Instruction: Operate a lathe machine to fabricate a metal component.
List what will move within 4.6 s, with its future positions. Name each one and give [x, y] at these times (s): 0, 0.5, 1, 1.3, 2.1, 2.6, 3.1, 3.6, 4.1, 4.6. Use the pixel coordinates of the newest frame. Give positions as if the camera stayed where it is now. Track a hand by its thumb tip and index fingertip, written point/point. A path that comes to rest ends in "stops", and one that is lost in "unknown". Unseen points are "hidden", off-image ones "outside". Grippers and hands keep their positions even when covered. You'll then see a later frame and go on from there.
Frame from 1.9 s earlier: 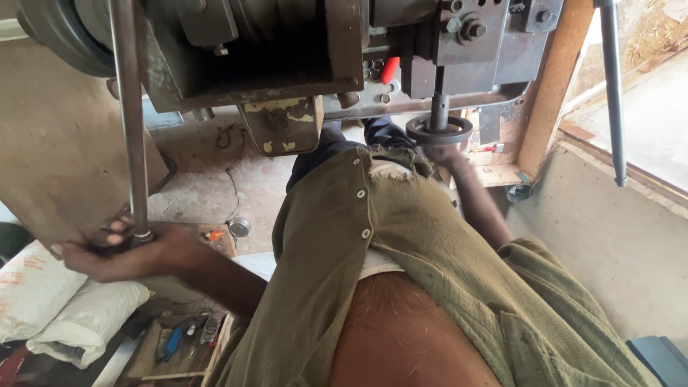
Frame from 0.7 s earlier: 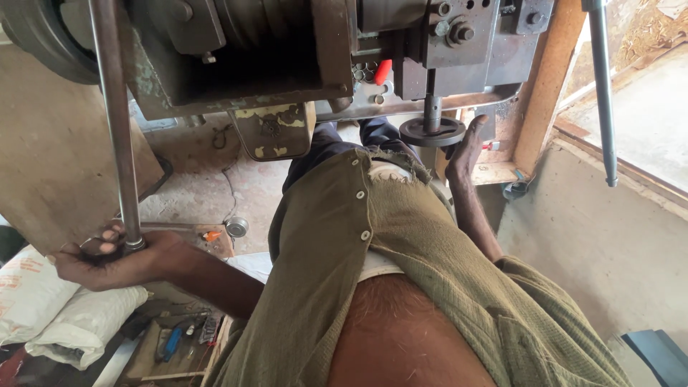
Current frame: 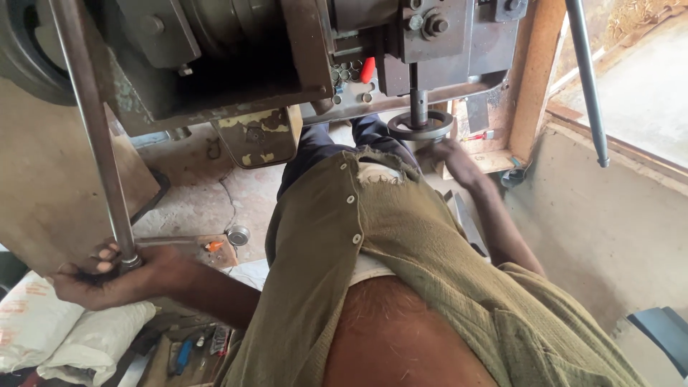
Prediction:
long steel lever with knob: [97, 134] [90, 131] [94, 137] [96, 140] [98, 145] [111, 146] [105, 143] [103, 146] [100, 148] [98, 148]
left hand: [65, 283]/[71, 264] [71, 279]/[61, 267] [53, 287]/[60, 260] [54, 288]/[70, 264] [58, 289]/[67, 267] [110, 245]/[70, 279] [53, 289]/[68, 265] [52, 291]/[70, 269] [65, 289]/[69, 267] [73, 270]/[62, 263]
right hand: [427, 147]/[417, 144] [393, 138]/[389, 135] [400, 141]/[399, 138] [470, 110]/[435, 120] [388, 131]/[390, 124] [394, 137]/[395, 128] [435, 139]/[423, 135] [468, 117]/[435, 124] [470, 112]/[434, 126] [434, 135]/[423, 135]

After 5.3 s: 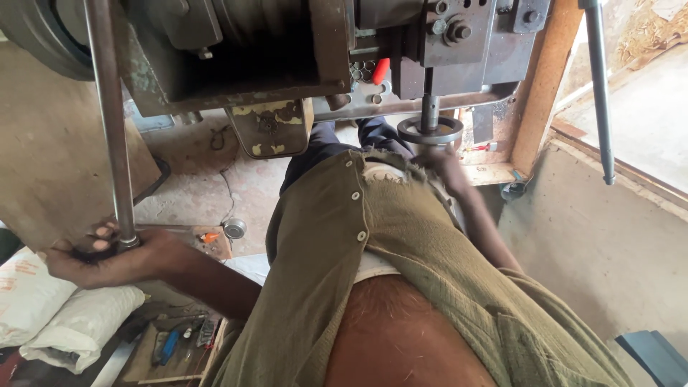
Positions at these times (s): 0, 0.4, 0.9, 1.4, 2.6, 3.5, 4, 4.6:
left hand: [66, 262]/[60, 238] [82, 252]/[54, 247] [79, 255]/[68, 239] [62, 263]/[71, 239] [64, 268]/[70, 243] [71, 267]/[82, 247] [71, 266]/[83, 247] [68, 269]/[72, 244]
right hand: [427, 144]/[417, 146] [432, 138]/[422, 151] [487, 119]/[448, 132] [403, 133]/[402, 143] [420, 144]/[412, 140] [435, 135]/[425, 149] [423, 155]/[417, 146] [436, 149]/[431, 139]

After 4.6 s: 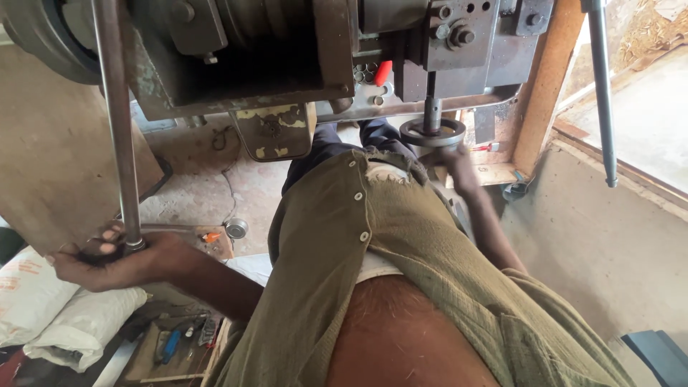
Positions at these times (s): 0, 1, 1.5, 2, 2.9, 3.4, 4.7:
left hand: [66, 268]/[70, 243] [68, 268]/[71, 246] [64, 268]/[78, 246] [112, 231]/[68, 259] [66, 272]/[68, 241] [81, 254]/[71, 245] [74, 263]/[68, 242]
right hand: [436, 147]/[431, 137] [487, 118]/[451, 133] [435, 133]/[428, 140] [422, 132]/[410, 127] [483, 124]/[450, 125] [485, 119]/[448, 133] [443, 137]/[438, 131]

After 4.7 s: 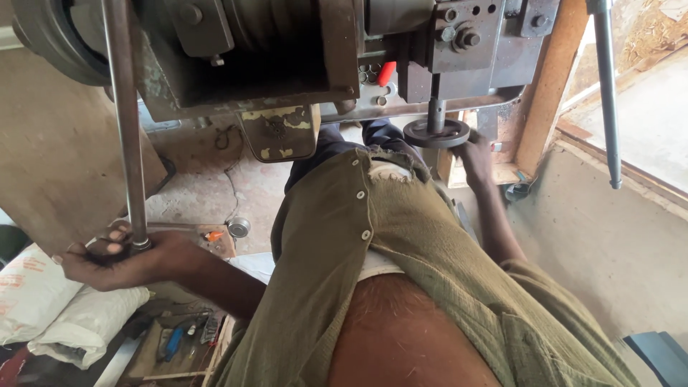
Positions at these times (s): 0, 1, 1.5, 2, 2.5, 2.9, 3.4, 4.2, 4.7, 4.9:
left hand: [80, 261]/[74, 240] [69, 267]/[71, 241] [68, 268]/[79, 245] [111, 241]/[84, 252] [64, 266]/[84, 248] [71, 269]/[72, 242] [66, 266]/[77, 241] [128, 229]/[88, 259] [68, 266]/[78, 241] [71, 268]/[75, 241]
right hand: [445, 142]/[440, 135] [487, 128]/[450, 139] [439, 148]/[434, 146] [426, 139]/[414, 133] [429, 145]/[422, 137] [488, 127]/[452, 131] [483, 127]/[450, 133] [414, 146]/[410, 133] [445, 147]/[437, 137] [414, 147]/[412, 142]

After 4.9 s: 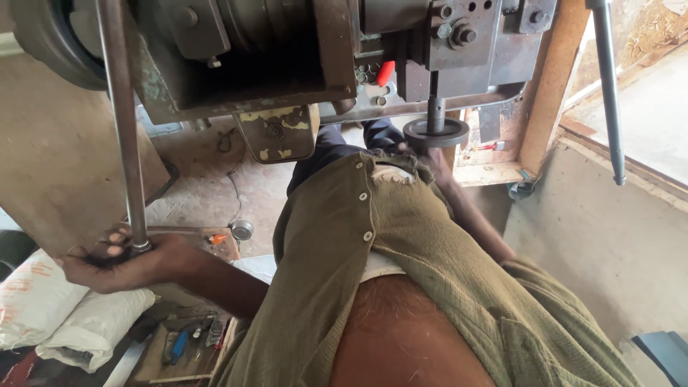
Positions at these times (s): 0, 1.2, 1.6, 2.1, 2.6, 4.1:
left hand: [72, 269]/[75, 242] [92, 259]/[79, 247] [112, 232]/[75, 256] [86, 250]/[67, 247] [70, 270]/[79, 244] [128, 231]/[83, 257]
right hand: [414, 144]/[413, 138] [417, 140]/[413, 134] [433, 150]/[428, 145] [409, 147]/[408, 145] [443, 136]/[429, 135] [406, 141]/[405, 132]

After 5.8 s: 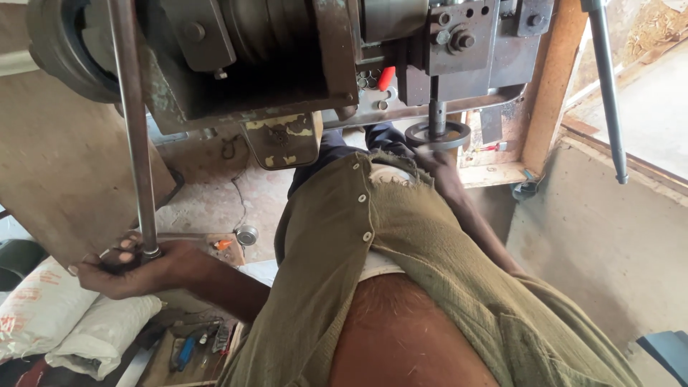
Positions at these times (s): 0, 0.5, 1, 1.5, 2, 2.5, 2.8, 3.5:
left hand: [83, 275]/[86, 248] [94, 263]/[96, 246] [88, 272]/[92, 250] [100, 263]/[95, 246] [131, 240]/[96, 258] [84, 271]/[90, 249] stops
right hand: [437, 147]/[424, 143] [498, 127]/[459, 140] [470, 132]/[442, 142] [438, 162]/[426, 160] [412, 149]/[412, 145] [427, 155]/[421, 150] [490, 128]/[457, 142] [446, 140]/[436, 148]

